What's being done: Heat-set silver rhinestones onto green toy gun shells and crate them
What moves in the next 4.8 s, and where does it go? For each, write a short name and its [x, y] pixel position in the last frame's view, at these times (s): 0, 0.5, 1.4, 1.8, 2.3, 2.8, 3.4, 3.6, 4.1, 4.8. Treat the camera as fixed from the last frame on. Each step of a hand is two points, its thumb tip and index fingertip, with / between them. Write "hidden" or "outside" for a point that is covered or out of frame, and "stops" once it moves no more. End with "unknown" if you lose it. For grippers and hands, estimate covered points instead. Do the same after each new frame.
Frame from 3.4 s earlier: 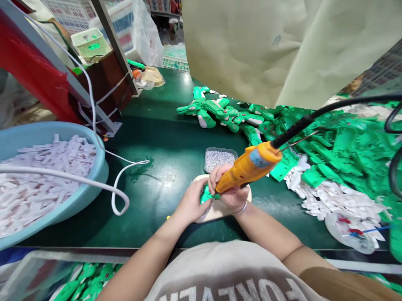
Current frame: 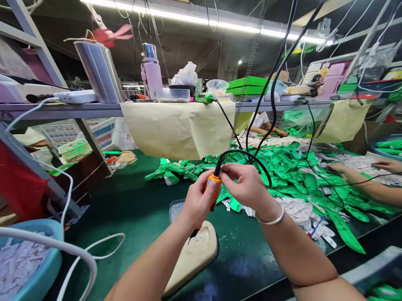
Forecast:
orange electric screwdriver: [207, 197] [207, 190] [212, 180] [209, 180] [206, 187] [201, 196] [202, 193] [206, 191] [214, 177] [190, 221]
long metal hanging spring: [249, 75] [249, 85] [248, 95] [245, 89] [247, 88] [245, 90] [245, 91] [243, 93] [262, 38] [262, 38]
left hand: [217, 179]/[219, 173] [218, 179]/[218, 176] [221, 177]/[215, 167] [220, 175]/[217, 169] [220, 172]/[218, 173] [220, 170]/[219, 176] [217, 169]/[220, 171] [219, 174]/[222, 172] [227, 174]/[220, 170] [194, 217]/[195, 220]
right hand: [217, 174]/[212, 177] [218, 173]/[218, 179] [217, 168]/[223, 171] [218, 169]/[220, 167] [215, 169]/[222, 172] [211, 172]/[220, 173] [211, 164]/[219, 169] [209, 162]/[216, 170] [228, 162]/[226, 160] [243, 152]/[242, 145]

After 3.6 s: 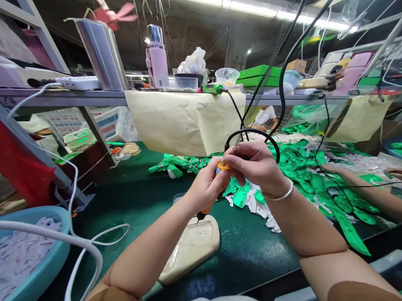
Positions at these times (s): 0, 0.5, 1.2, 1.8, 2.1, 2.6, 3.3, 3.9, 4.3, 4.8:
orange electric screwdriver: [214, 186] [224, 169] [196, 215] [225, 61] hidden [315, 58] [274, 75] [255, 85] stops
green electric screwdriver: [213, 89] [213, 89] [213, 89] [213, 89] [213, 88] [213, 87] [213, 86] [209, 82] [207, 121] [211, 140]
long metal hanging spring: [263, 79] [295, 14] stops
left hand: [229, 169]/[230, 167] [234, 169]/[227, 165] [199, 211]/[200, 214] [221, 90]/[216, 70] [281, 103]/[299, 91] [261, 82]/[288, 60] [211, 92]/[216, 82] [209, 106]/[213, 84] [211, 145]/[216, 131] [211, 162]/[221, 155]
right hand: [221, 156]/[225, 165] [236, 157]/[233, 155] [253, 146]/[252, 140] [242, 130]/[237, 120] unknown

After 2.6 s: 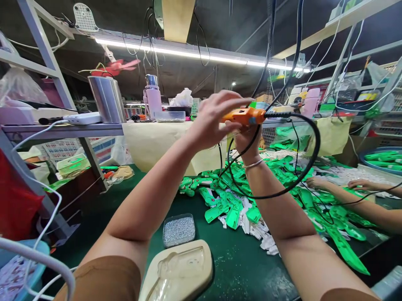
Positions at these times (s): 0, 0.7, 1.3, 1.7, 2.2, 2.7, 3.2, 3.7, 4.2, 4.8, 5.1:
orange electric screwdriver: [242, 117] [242, 113] [233, 117] stops
green electric screwdriver: [200, 118] [200, 118] [186, 124] [186, 151] [193, 165] [192, 185] [187, 207] [159, 232] [173, 236] [180, 209] [185, 202]
long metal hanging spring: [241, 82] [241, 82] [241, 82] [241, 82] [241, 82] [241, 82] [241, 82] [227, 99] [212, 120] [202, 125] [199, 125]
left hand: [231, 118]/[246, 105] [199, 121]/[204, 114] [192, 138]/[192, 124] [194, 169]/[195, 159] [196, 184]/[204, 178] [189, 202]/[200, 196] [184, 216]/[193, 206] [168, 220]/[167, 212] [178, 201]/[188, 205] [181, 200]/[196, 191] [195, 201]/[196, 187]
right hand: [224, 121]/[235, 109] [234, 116]/[244, 109] [229, 119]/[234, 116] unknown

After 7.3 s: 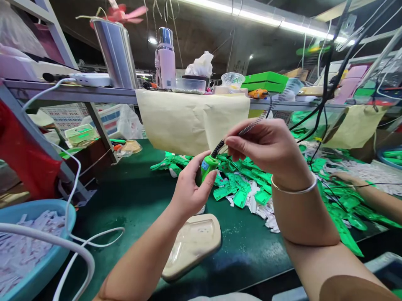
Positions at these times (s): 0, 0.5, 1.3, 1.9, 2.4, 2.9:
long metal hanging spring: [261, 117] [263, 83] [268, 81] [264, 81] [268, 83] [263, 83]
left hand: [216, 170]/[213, 152] [221, 171]/[221, 158] [226, 172]/[225, 159] [229, 176]/[229, 161] stops
right hand: [224, 138]/[223, 143] [223, 159]/[226, 159] [230, 158]/[226, 160] [232, 162]/[231, 166] [231, 157]/[229, 159] [229, 158]/[233, 161]

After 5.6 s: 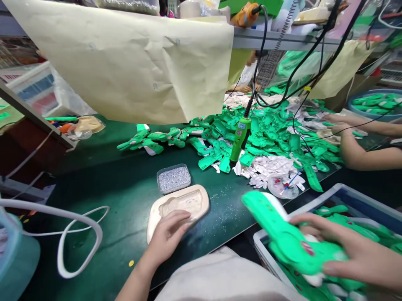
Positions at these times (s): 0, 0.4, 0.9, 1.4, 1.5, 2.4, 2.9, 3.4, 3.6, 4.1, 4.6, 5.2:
green and white toy gun: [295, 238] [173, 211] [182, 213] [180, 214] [180, 214] [185, 210] [179, 213] [181, 211] [183, 211] [181, 214] [181, 214] [177, 217]
left hand: [187, 223]/[192, 213] [175, 209]/[178, 192] [177, 207]/[181, 199] [173, 182]/[176, 185] [172, 182]/[176, 185] [182, 198]/[183, 202] [173, 181]/[176, 185] [178, 208]/[182, 205] [182, 211]/[185, 213] [177, 196]/[182, 193] [173, 181]/[176, 182] [157, 187]/[160, 188]
right hand: [282, 253]/[266, 219] [187, 213]/[185, 194] [183, 195]/[183, 196] [182, 176]/[180, 179] [185, 176]/[185, 178] [190, 185]/[190, 188] [181, 176]/[180, 180] [199, 209]/[198, 213] [201, 206]/[194, 207] [182, 178]/[182, 181] [185, 178]/[178, 180] [167, 206]/[167, 210]

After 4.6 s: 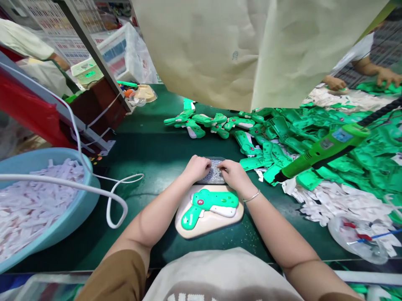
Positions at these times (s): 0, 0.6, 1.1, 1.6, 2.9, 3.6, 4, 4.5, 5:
green electric screwdriver: [322, 152] [322, 152] [322, 152] [306, 157] [271, 167] [278, 186] [317, 175] [308, 194] [297, 199]
left hand: [207, 168]/[210, 170] [193, 170]/[196, 172] [196, 209]/[198, 210] [214, 168]/[216, 167] [191, 216]/[192, 219] [202, 211]/[204, 215] [217, 209]/[223, 211] [180, 215]/[181, 216] [190, 221]/[190, 219]
right hand: [221, 169]/[213, 169] [198, 192]/[197, 197] [205, 196]/[200, 198] [277, 168]/[276, 160] [264, 184]/[253, 173] [276, 206]/[247, 189] [293, 200]/[256, 181] [303, 210]/[263, 193] [297, 214]/[257, 198]

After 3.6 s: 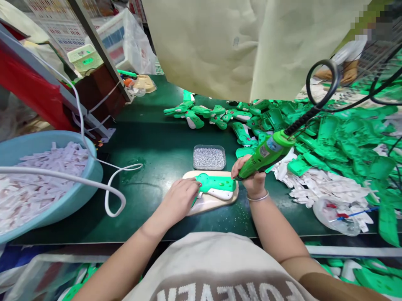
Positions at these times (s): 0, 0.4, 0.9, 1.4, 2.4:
green electric screwdriver: [265, 155] [293, 141] [290, 157] [282, 160] [260, 171]
left hand: [199, 192]/[201, 196] [213, 191]/[219, 194] [179, 194]/[179, 196] [188, 201]/[188, 200] [211, 188]/[214, 179]
right hand: [264, 178]/[240, 169] [278, 169]/[249, 160] [286, 178]/[254, 170] [281, 181]/[249, 175] [255, 188]/[236, 183]

